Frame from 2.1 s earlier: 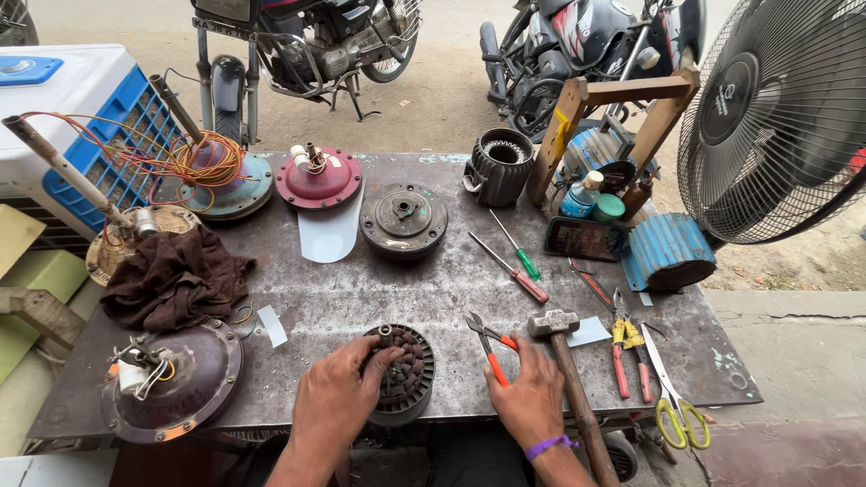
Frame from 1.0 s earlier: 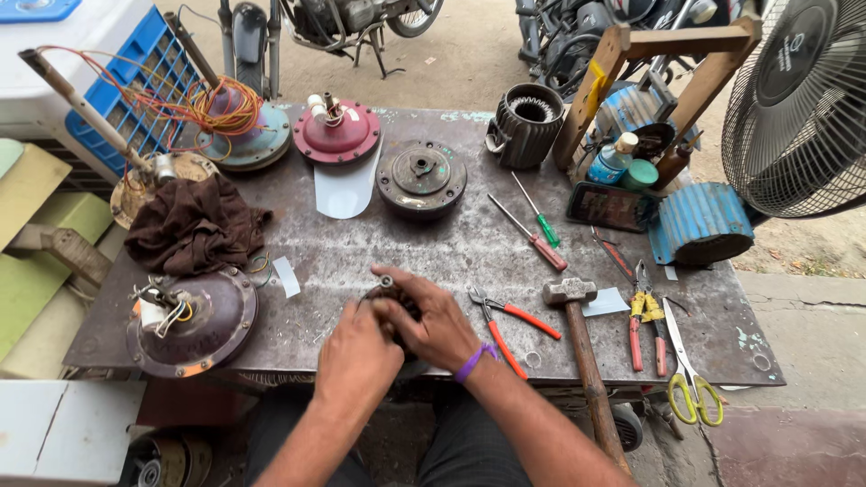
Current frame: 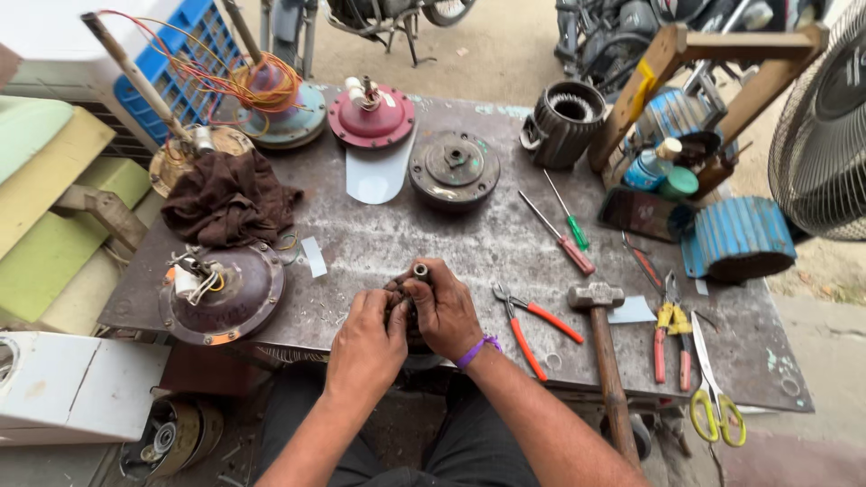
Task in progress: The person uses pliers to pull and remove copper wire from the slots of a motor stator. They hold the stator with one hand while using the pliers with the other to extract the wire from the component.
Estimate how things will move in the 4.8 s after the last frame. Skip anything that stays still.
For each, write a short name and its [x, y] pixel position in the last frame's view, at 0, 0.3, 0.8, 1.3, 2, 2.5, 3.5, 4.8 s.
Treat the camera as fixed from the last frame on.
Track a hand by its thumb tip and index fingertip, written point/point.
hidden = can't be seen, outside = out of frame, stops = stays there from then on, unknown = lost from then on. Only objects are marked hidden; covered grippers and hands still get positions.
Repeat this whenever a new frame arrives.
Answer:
left hand: [404, 306]/[392, 302] [408, 301]/[394, 302] [383, 311]/[376, 325] [404, 332]/[395, 316] [418, 306]/[404, 308] [408, 304]/[398, 307] [397, 345]/[403, 301] [396, 349]/[396, 324]
right hand: [408, 280]/[413, 268] [414, 278]/[416, 265] [414, 276]/[417, 267] [415, 279]/[418, 268] [414, 284]/[415, 273] [410, 279]/[412, 264] [407, 322]/[410, 314] [407, 339]/[410, 334]

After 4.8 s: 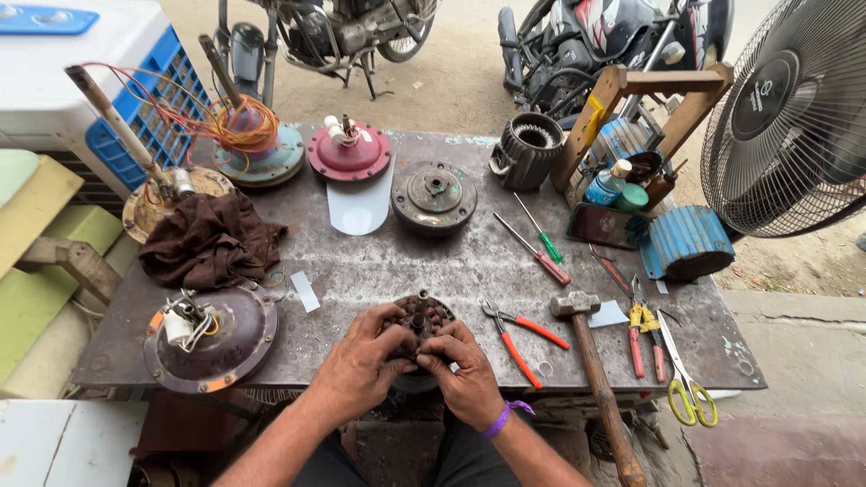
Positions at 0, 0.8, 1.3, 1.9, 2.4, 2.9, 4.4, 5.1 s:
round motor stator with copper windings and shaft: [421, 333] [411, 338] [413, 330] [409, 337] [407, 341] [405, 329] [391, 340] [392, 341]
orange-handled cutting pliers: [513, 333] [513, 333] [513, 333] [513, 333] [508, 331] [470, 365] [439, 428] [450, 419]
thin curved wire scrap: hidden hidden hidden hidden [362, 303] [393, 265] stops
left hand: [410, 369]/[408, 345] [404, 378]/[407, 307] [374, 365]/[371, 355] [267, 154]/[270, 116] [388, 281]/[387, 272] [381, 284]/[389, 305] [381, 288]/[378, 328] [387, 299]/[389, 323]
right hand: [419, 359]/[421, 354] [453, 315]/[439, 326] [405, 379]/[448, 300] [399, 377]/[426, 300] [503, 364]/[526, 324] [503, 418]/[466, 365] [454, 456]/[435, 450] [448, 440]/[456, 457]

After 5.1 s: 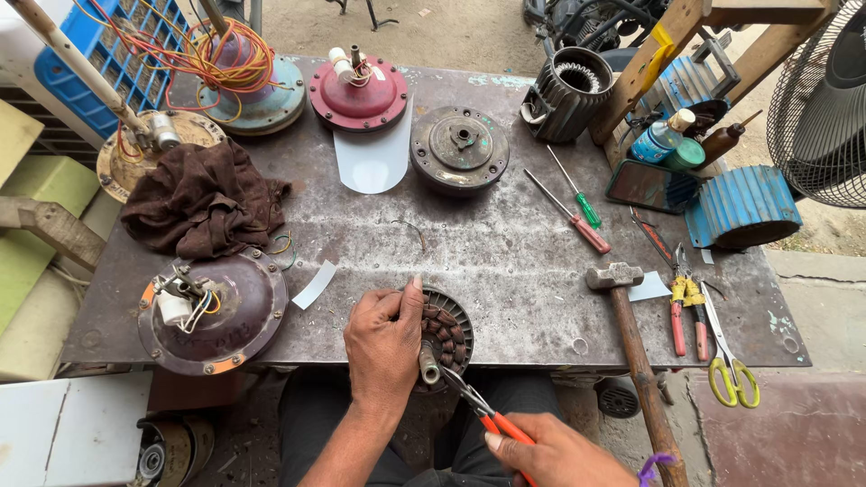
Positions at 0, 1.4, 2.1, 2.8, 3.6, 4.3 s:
round motor stator with copper windings and shaft: [429, 337] [432, 338] [431, 338] [427, 341] [439, 339] [448, 335]
orange-handled cutting pliers: [490, 417] [492, 420] [482, 410] [479, 397] [498, 398] [491, 397]
left hand: [421, 287]/[422, 312] [426, 284]/[423, 305] [426, 284]/[418, 311] [423, 285]/[419, 307] [453, 275]/[443, 293] [481, 286]/[464, 302]
right hand: [489, 441]/[495, 457] [491, 439]/[503, 469] [468, 442]/[491, 457] [475, 418]/[508, 441] [524, 436]/[500, 417] [488, 427]/[509, 450]

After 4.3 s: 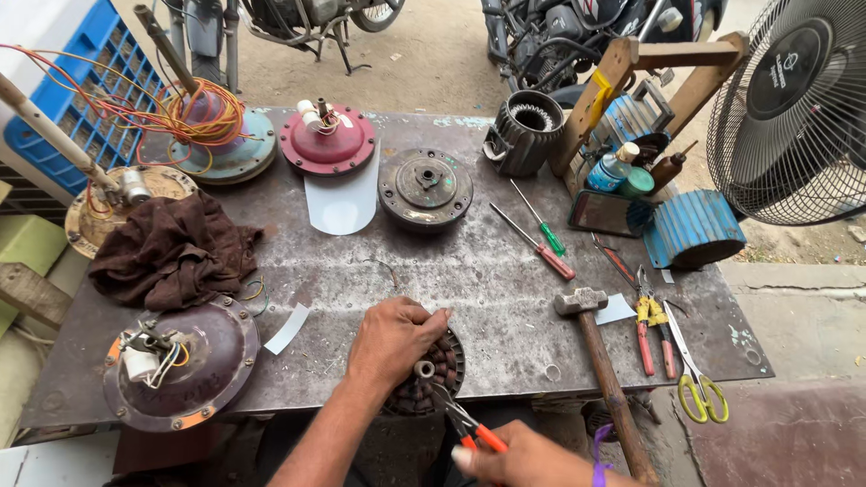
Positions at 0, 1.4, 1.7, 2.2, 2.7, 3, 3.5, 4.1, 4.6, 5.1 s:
orange-handled cutting pliers: [467, 426] [466, 424] [464, 424] [467, 421] [481, 424] [487, 422] [491, 425] [492, 422] stops
left hand: [450, 317]/[436, 333] [445, 316]/[431, 329] [444, 312]/[429, 321] [445, 309]/[431, 327] [469, 329]/[448, 340] [470, 325]/[455, 337] [470, 332]/[453, 342] [464, 326]/[454, 333] [465, 326]/[454, 324] [467, 325]/[455, 322]
right hand: [466, 457]/[489, 480] [464, 448]/[464, 469] [457, 437]/[451, 462] [464, 444]/[461, 424] [483, 459]/[500, 475] [480, 446]/[517, 467] [484, 458]/[495, 470] [482, 449]/[492, 460] [490, 414]/[480, 451] [484, 448]/[479, 444]

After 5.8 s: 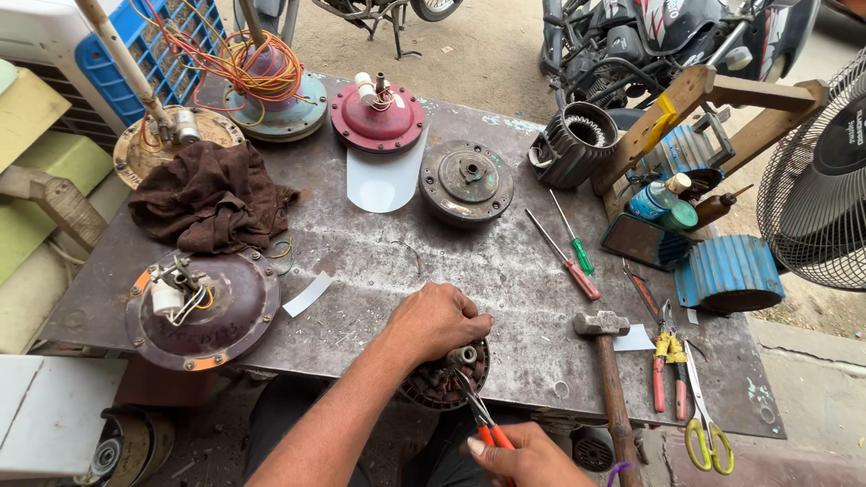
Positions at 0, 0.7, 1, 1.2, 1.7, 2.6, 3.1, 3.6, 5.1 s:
orange-handled cutting pliers: [486, 422] [489, 433] [484, 432] [483, 426] [495, 440] [494, 411] [494, 403] [486, 414] [496, 407]
left hand: [486, 323]/[472, 330] [489, 329]/[471, 333] [489, 331]/[472, 336] [490, 327]/[472, 330] [505, 341]/[485, 333] [477, 307]/[463, 304] [471, 306]/[462, 306] [464, 303]/[459, 306] [462, 303]/[462, 308]
right hand: [470, 442]/[487, 466] [481, 461]/[508, 486] [472, 466]/[473, 473] [471, 444]/[480, 432] [501, 477]/[477, 441] [518, 467]/[486, 443] [494, 411]/[500, 451] [471, 442]/[490, 461] [493, 421]/[494, 466]

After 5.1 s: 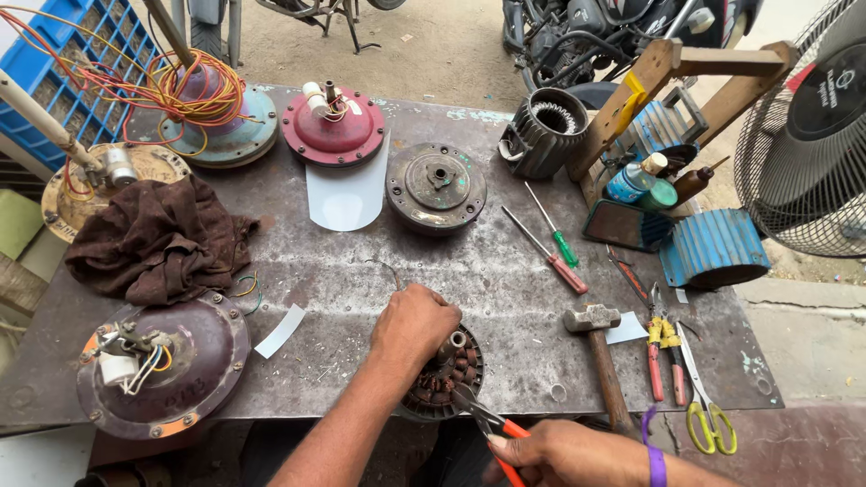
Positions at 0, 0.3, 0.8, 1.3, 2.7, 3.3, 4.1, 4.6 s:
orange-handled cutting pliers: [494, 423] [495, 414] [486, 419] [482, 423] [495, 402] [506, 414] [499, 406] [486, 407]
right hand: [492, 441]/[499, 486] [487, 428]/[494, 468] [480, 434]/[484, 473] [478, 438]/[474, 467] [489, 413]/[520, 454] [498, 427]/[523, 457] [493, 421]/[506, 454] [486, 435]/[491, 468]

